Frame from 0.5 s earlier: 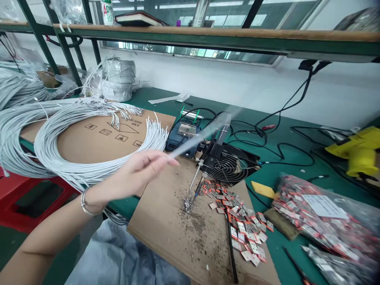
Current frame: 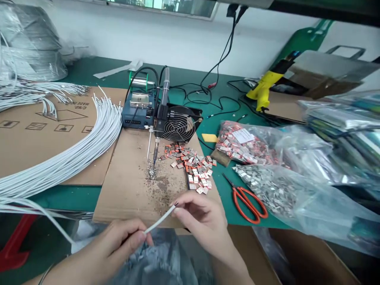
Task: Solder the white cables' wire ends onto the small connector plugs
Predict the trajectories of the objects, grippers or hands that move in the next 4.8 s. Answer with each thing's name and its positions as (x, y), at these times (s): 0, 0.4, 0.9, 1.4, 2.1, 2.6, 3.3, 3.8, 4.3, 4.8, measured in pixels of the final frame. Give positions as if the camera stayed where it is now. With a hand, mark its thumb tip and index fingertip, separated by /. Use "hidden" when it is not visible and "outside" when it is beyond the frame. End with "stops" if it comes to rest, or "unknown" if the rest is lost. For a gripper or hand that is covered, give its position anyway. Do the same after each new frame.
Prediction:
white cable: (158, 222) (82, 233) (80, 232) (85, 231) (83, 229) (79, 232) (76, 217) (107, 221) (113, 204) (116, 196)
orange and silver USB plug: hidden hidden hidden hidden hidden hidden hidden hidden (161, 178) (157, 170)
left hand: (143, 234)/(149, 245) (161, 230)/(156, 240) (151, 223)/(153, 238) (155, 223)/(156, 232) (154, 227)/(155, 237) (155, 221)/(154, 226) (139, 211)/(138, 214) (138, 189)/(139, 188) (150, 172)/(150, 175) (150, 172)/(154, 175)
right hand: (172, 208)/(172, 208) (161, 226)/(160, 233) (156, 222)/(157, 217) (152, 216)/(158, 227) (151, 222)/(158, 226) (156, 215)/(157, 216) (190, 185)/(185, 182) (176, 163)/(176, 167) (162, 180)/(164, 183) (155, 168)/(156, 170)

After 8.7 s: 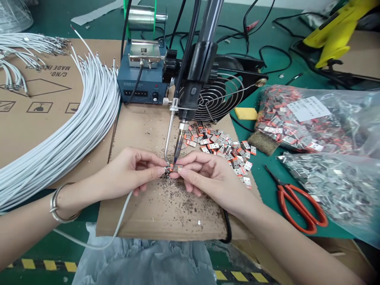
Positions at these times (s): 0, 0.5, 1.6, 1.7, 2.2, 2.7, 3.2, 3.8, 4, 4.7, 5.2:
white cable: (123, 214) (120, 214) (118, 212) (118, 212) (119, 214) (119, 216) (118, 214) (119, 215) (120, 215) (124, 224) (123, 261)
orange and silver USB plug: (176, 168) (176, 169) (176, 169) (177, 169) (178, 170) (179, 170) (177, 170) (179, 172) (179, 172) (185, 191) (202, 242)
left hand: (167, 172)/(169, 173) (166, 174)/(168, 177) (166, 172)/(164, 177) (166, 172)/(164, 178) (167, 173)/(166, 178) (168, 173)/(166, 178) (168, 172)/(166, 178) (167, 174)/(166, 178) (167, 174)/(167, 178) (174, 193)/(172, 197) (186, 247)/(182, 252)
right hand: (175, 171)/(176, 167) (174, 169)/(175, 168) (176, 171)/(176, 167) (176, 170)/(177, 168) (178, 171)/(178, 169) (179, 171)/(178, 169) (177, 173)/(178, 170) (178, 174)/(180, 171) (178, 175)/(179, 172) (184, 197)/(186, 192) unknown

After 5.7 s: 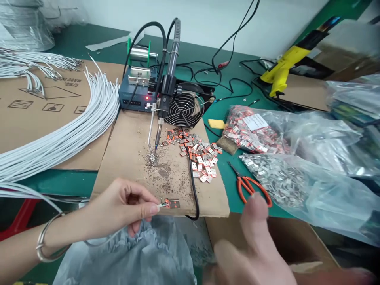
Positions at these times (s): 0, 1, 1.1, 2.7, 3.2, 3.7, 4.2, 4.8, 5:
white cable: (104, 241) (143, 202) (144, 204) (65, 203) hidden hidden hidden hidden hidden
white cable: hidden hidden hidden hidden hidden (195, 203) (153, 213) (40, 223) (41, 223)
orange and silver USB plug: (173, 203) (165, 203) (164, 203) hidden hidden hidden hidden hidden hidden
left hand: (162, 207)/(158, 212) (154, 209)/(156, 212) (156, 211)/(156, 212) (82, 140)/(73, 128) unknown
right hand: outside/(230, 198) (166, 209)/(166, 206) (166, 206)/(166, 204) unknown

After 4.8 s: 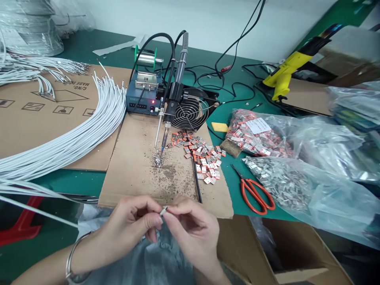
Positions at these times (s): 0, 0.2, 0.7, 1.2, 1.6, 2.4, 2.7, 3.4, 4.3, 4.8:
white cable: (59, 219) (59, 219) (76, 213) (76, 219) (69, 227) (78, 227) (77, 224) (79, 209) (111, 187) (115, 182)
orange and silver USB plug: hidden hidden hidden hidden hidden hidden hidden (198, 180) (176, 164) (166, 158)
left hand: (163, 215)/(162, 224) (159, 217)/(161, 230) (158, 217)/(163, 227) (160, 212)/(162, 218) (170, 216)/(166, 226) (173, 218)/(165, 228) (171, 214)/(161, 220) (156, 200)/(152, 206) (156, 160)/(155, 165) (159, 158)/(158, 164)
right hand: (164, 214)/(165, 216) (168, 215)/(162, 215) (167, 218)/(164, 221) (167, 214)/(162, 211) (171, 210)/(175, 223) (173, 210)/(179, 220) (188, 198)/(192, 204) (198, 186)/(195, 181) (182, 162)/(181, 162) (164, 157)/(166, 157)

